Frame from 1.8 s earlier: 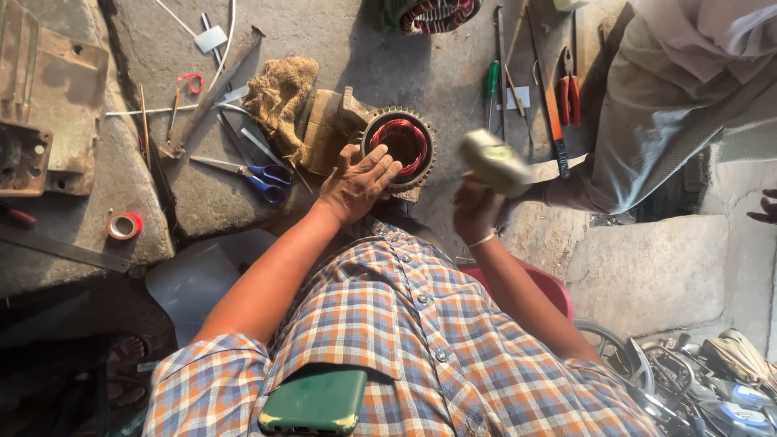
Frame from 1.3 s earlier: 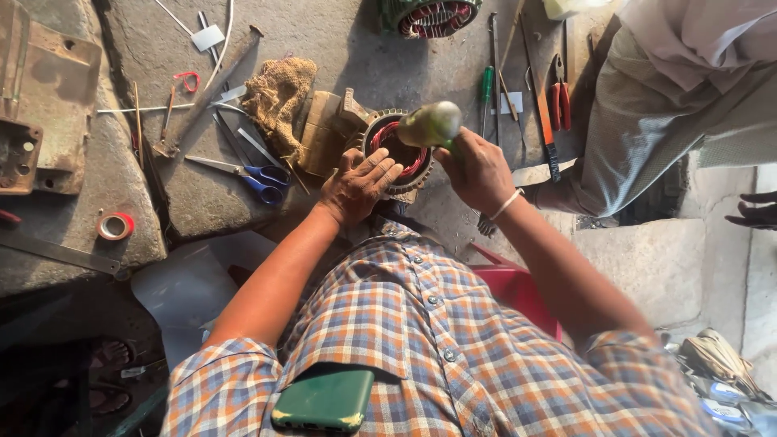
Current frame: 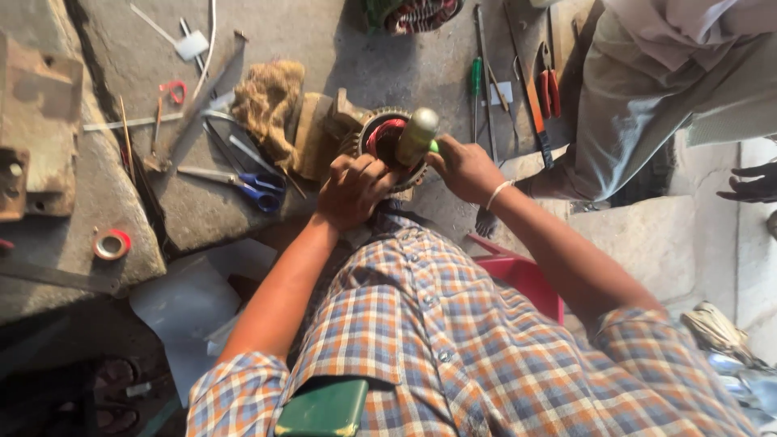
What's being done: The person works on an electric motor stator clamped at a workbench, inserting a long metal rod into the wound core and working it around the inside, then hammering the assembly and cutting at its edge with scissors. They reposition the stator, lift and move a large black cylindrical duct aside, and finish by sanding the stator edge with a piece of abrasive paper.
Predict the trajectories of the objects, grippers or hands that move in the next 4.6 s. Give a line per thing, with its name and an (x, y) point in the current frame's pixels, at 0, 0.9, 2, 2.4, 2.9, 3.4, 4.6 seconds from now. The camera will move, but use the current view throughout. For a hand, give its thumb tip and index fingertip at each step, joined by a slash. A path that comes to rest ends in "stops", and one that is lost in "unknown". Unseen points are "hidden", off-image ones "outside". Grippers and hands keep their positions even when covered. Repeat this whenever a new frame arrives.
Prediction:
green-handled mallet: (420, 137) (399, 147) (456, 78) stops
beige finned motor stator with red windings: (391, 147) (388, 149) (382, 155) (378, 145) (371, 147) (379, 143) (382, 147)
left hand: (383, 189)/(391, 173) (385, 190)/(363, 158) (384, 202)/(373, 166) (385, 181)/(383, 181) (375, 183)/(374, 186) (388, 175)/(380, 174) (372, 119)/(373, 123)
right hand: (428, 158)/(435, 147) (403, 170)/(410, 160) (455, 83)/(471, 68) (407, 182)/(398, 178) (393, 190)/(396, 184) (406, 166)/(408, 167) (385, 123)/(389, 124)

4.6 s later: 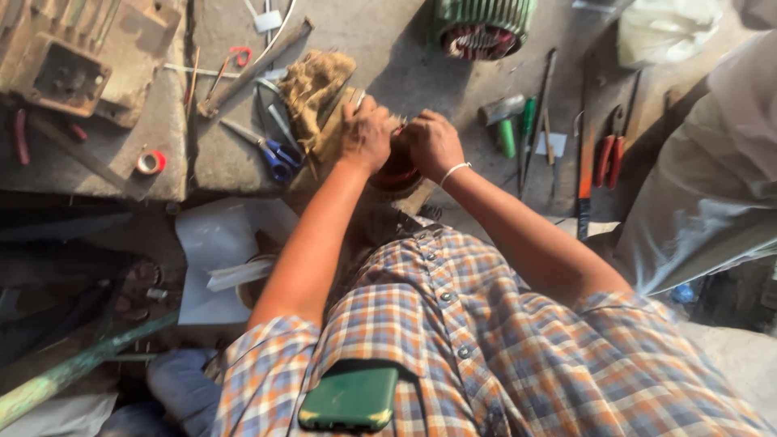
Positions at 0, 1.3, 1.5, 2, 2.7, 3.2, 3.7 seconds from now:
green-handled mallet: (503, 118) (441, 138) (441, 119) (435, 104) (485, 107) (481, 133) (481, 133)
left hand: (392, 128)/(394, 132) (401, 138)/(399, 129) (399, 138)/(399, 129) (386, 146)/(373, 112) (396, 134)/(396, 134) (384, 135)/(388, 131) (375, 135)/(376, 132)
right hand: (404, 136)/(408, 138) (449, 151)/(453, 143) (447, 129)/(448, 131) (443, 107)/(440, 120) (476, 114)/(487, 107) (406, 147)/(402, 130) (406, 143)/(399, 121)

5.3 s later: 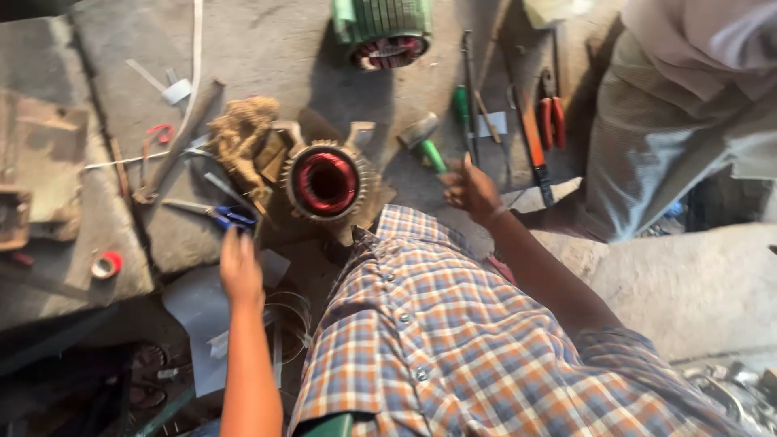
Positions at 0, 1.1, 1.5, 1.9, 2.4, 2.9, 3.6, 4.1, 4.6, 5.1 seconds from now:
dark stiff paper sheet: hidden hidden hidden hidden hidden (277, 165) (335, 144) (305, 167) (294, 172) (297, 164)
left hand: (247, 238)/(237, 224) (427, 370)/(430, 372) (324, 355)/(326, 363) (198, 180)/(201, 181) (175, 153)/(149, 145) (275, 146)/(280, 130) (358, 182)/(333, 161) (314, 184)/(296, 179) (317, 189)/(297, 178) (297, 244)/(291, 245)
right hand: (464, 150)/(443, 158) (450, 163)/(443, 163) (426, 164)/(421, 160) (441, 195)/(444, 189) (457, 208)/(460, 203) (343, 128)/(320, 118) (362, 157)/(369, 152) (341, 162)/(339, 150) (324, 160)/(306, 154) (426, 163)/(442, 153)

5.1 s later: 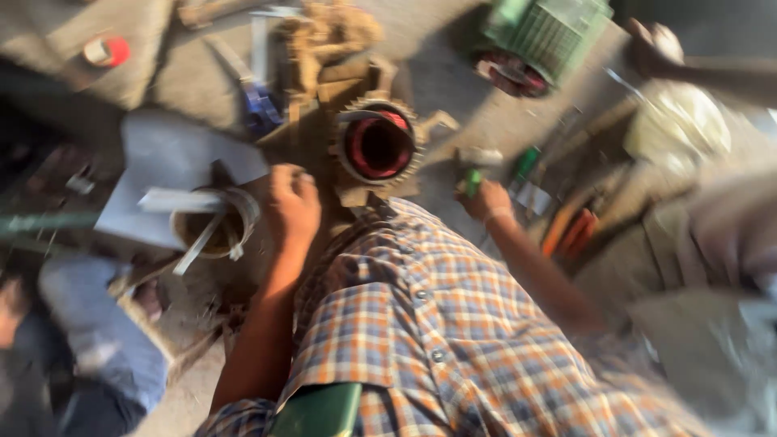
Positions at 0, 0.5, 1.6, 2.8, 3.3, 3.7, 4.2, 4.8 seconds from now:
green-handled mallet: (477, 166) (471, 85) outside hidden hidden hidden hidden hidden
beige finned motor stator with red windings: (378, 143) (378, 143) (378, 143) (371, 142) (385, 145) (391, 153) (391, 158) (377, 144)
dark stiff paper sheet: (368, 117) (368, 117) (368, 117) (402, 85) (398, 89) (412, 120) (422, 137) (392, 84)
left hand: (305, 176)/(299, 172) (341, 178)/(342, 151) (84, 25)/(69, 19) (352, 111)/(364, 102) (387, 102)/(389, 109) (406, 117)/(405, 121) (411, 126)/(435, 123) (361, 111)/(370, 99)
right hand: (457, 187)/(474, 189) (462, 142)/(464, 127) (436, 172)/(439, 153) (386, 118)/(394, 122) (412, 125)/(414, 128) (418, 138)/(419, 136) (415, 156)/(409, 157) (388, 126)/(375, 114)

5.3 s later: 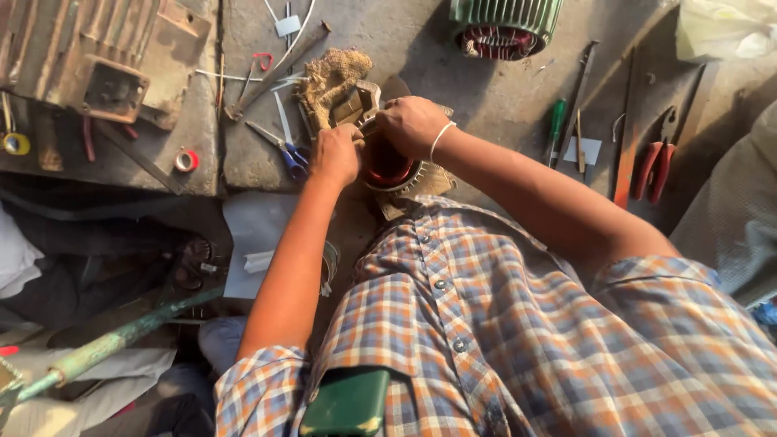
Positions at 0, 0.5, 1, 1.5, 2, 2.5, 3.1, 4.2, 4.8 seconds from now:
beige finned motor stator with red windings: (388, 155) (388, 153) (402, 158) (403, 152) (406, 155) (406, 155) (407, 160) (422, 158) (422, 150)
blue-handled scissors: (283, 147) (283, 147) (283, 147) (283, 147) (296, 151) (265, 118) (482, 202) (475, 157) (449, 122)
dark stiff paper sheet: (391, 95) (393, 94) (397, 96) (416, 133) (411, 132) (411, 132) hidden (416, 134) (401, 129)
left hand: (352, 141)/(360, 134) (357, 148)/(360, 124) (403, 128)/(405, 131) (388, 129)/(395, 121) (290, 130)/(258, 130) (261, 111)/(259, 101) (412, 139)/(416, 112) (393, 142)/(394, 131) (389, 144)/(367, 119)
right hand: (383, 129)/(381, 128) (405, 130)/(402, 106) (418, 156)/(427, 155) (430, 155)/(440, 164) (486, 255)/(496, 253) (413, 200)/(409, 184) (454, 227)/(477, 210) (478, 182)/(492, 163) (466, 139)/(464, 118)

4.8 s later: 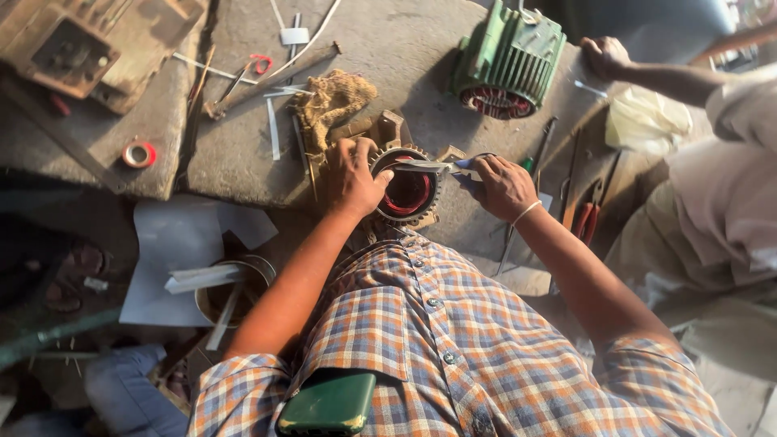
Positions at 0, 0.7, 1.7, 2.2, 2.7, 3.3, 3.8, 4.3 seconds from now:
blue-handled scissors: (452, 166) (443, 142) (446, 123) (438, 124) (404, 121) (407, 123) (381, 163) (422, 114)
dark stiff paper sheet: (401, 164) (391, 160) (393, 160) (394, 161) (389, 163) (392, 159) (390, 165) (337, 144)
left hand: (389, 176)/(372, 150) (384, 183)/(367, 168) (388, 177)/(380, 178) (388, 177)/(381, 176) (387, 178)/(380, 176) (388, 174)/(381, 173) (387, 174)/(379, 173) (343, 161)/(317, 148)
right hand: (465, 184)/(467, 166) (477, 144)/(473, 127) (484, 122)/(467, 101) (481, 112)/(453, 105) (446, 101)/(454, 85) (444, 103)/(436, 90) (412, 137)/(410, 108) (471, 103)/(476, 81)

